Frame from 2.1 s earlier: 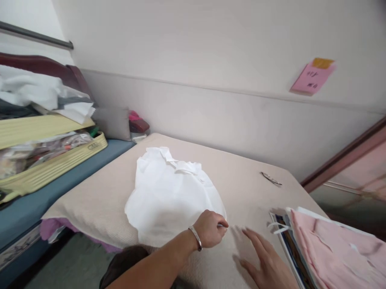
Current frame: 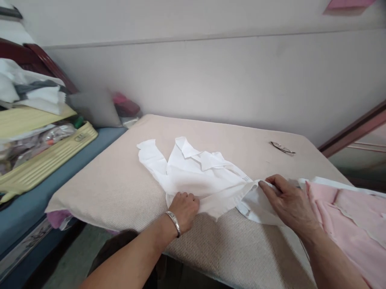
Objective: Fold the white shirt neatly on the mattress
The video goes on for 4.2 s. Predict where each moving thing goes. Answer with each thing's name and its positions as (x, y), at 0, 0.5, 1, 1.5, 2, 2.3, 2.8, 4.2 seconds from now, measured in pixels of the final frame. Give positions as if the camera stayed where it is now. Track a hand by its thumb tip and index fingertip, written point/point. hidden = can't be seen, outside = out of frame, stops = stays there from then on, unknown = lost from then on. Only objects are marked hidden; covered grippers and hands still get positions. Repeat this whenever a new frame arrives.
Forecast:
white shirt: (202, 181) (210, 215) hidden hidden (210, 166) (209, 174) (208, 171) (190, 185)
left hand: (189, 213)/(193, 206) (150, 218)/(161, 210) unknown
right hand: (261, 184)/(265, 189) (279, 258)/(277, 263) unknown

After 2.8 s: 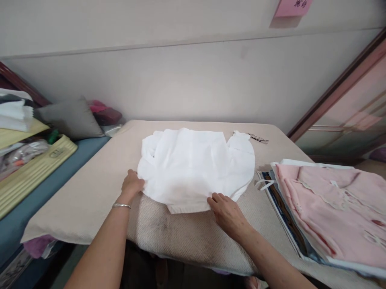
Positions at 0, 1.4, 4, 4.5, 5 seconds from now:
white shirt: (194, 169) (179, 184) (173, 185) (173, 187) (174, 189)
right hand: (219, 207)/(211, 207) (218, 135)/(221, 129) unknown

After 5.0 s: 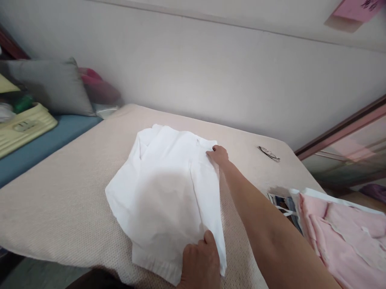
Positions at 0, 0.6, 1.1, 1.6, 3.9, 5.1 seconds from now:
white shirt: (171, 197) (170, 198) (171, 200) (173, 199) (170, 189) (171, 191)
right hand: (210, 152)/(211, 152) (211, 146)/(206, 142) (210, 146)/(210, 143) (218, 148)/(218, 146) (218, 231)/(223, 234) (221, 283)/(217, 269)

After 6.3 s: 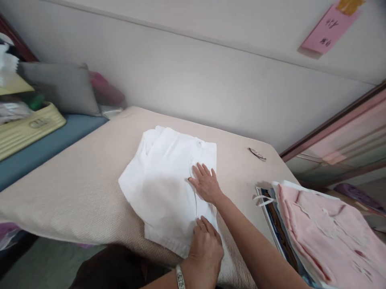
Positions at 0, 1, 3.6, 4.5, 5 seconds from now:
white shirt: (172, 189) (164, 186) (182, 186) (185, 190) (186, 188)
left hand: (211, 239)/(211, 225) (129, 177)/(131, 175) (173, 208)/(170, 192) (165, 196)/(173, 189) (166, 193)/(171, 192)
right hand: (189, 180)/(192, 169) (151, 143)/(158, 140) unknown

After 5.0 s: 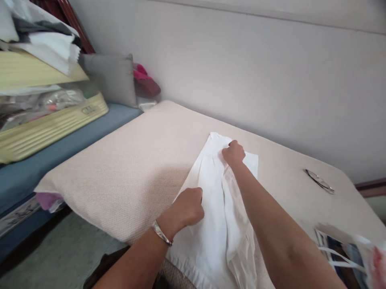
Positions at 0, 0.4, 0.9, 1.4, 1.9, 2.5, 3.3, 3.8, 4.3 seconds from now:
white shirt: (216, 205) (214, 201) (216, 204) (216, 206) (224, 207) (224, 208) (221, 206) (221, 201) (223, 203)
left hand: (195, 209)/(201, 208) (192, 222)/(197, 221) (176, 181)/(177, 184) (182, 203)/(175, 202) (173, 216)/(174, 215) (172, 209)/(169, 212) (174, 201)/(172, 200) (229, 221)/(227, 217) (240, 224)/(234, 205)
right hand: (226, 152)/(229, 147) (206, 147)/(213, 142) (185, 191)/(189, 173) (260, 249)/(254, 244) (235, 269)/(234, 269) (236, 262)/(240, 267) (235, 266)/(238, 274) (235, 273)/(241, 271) (240, 279)/(244, 275)

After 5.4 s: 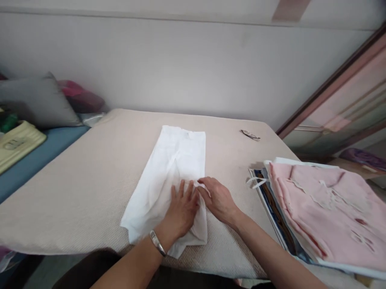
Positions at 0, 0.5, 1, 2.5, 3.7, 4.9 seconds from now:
white shirt: (171, 183) (171, 184) (173, 189) (170, 191) (168, 188) (180, 194)
left hand: (196, 203)/(199, 188) (203, 213)/(198, 192) (155, 193)/(159, 190) (150, 198)/(153, 188) (120, 221)/(140, 204) (153, 170)/(157, 176)
right hand: (199, 186)/(195, 183) (173, 167)/(177, 156) (173, 163)/(167, 155) (154, 155)/(158, 151) (197, 211)/(184, 192) (210, 172)/(203, 181)

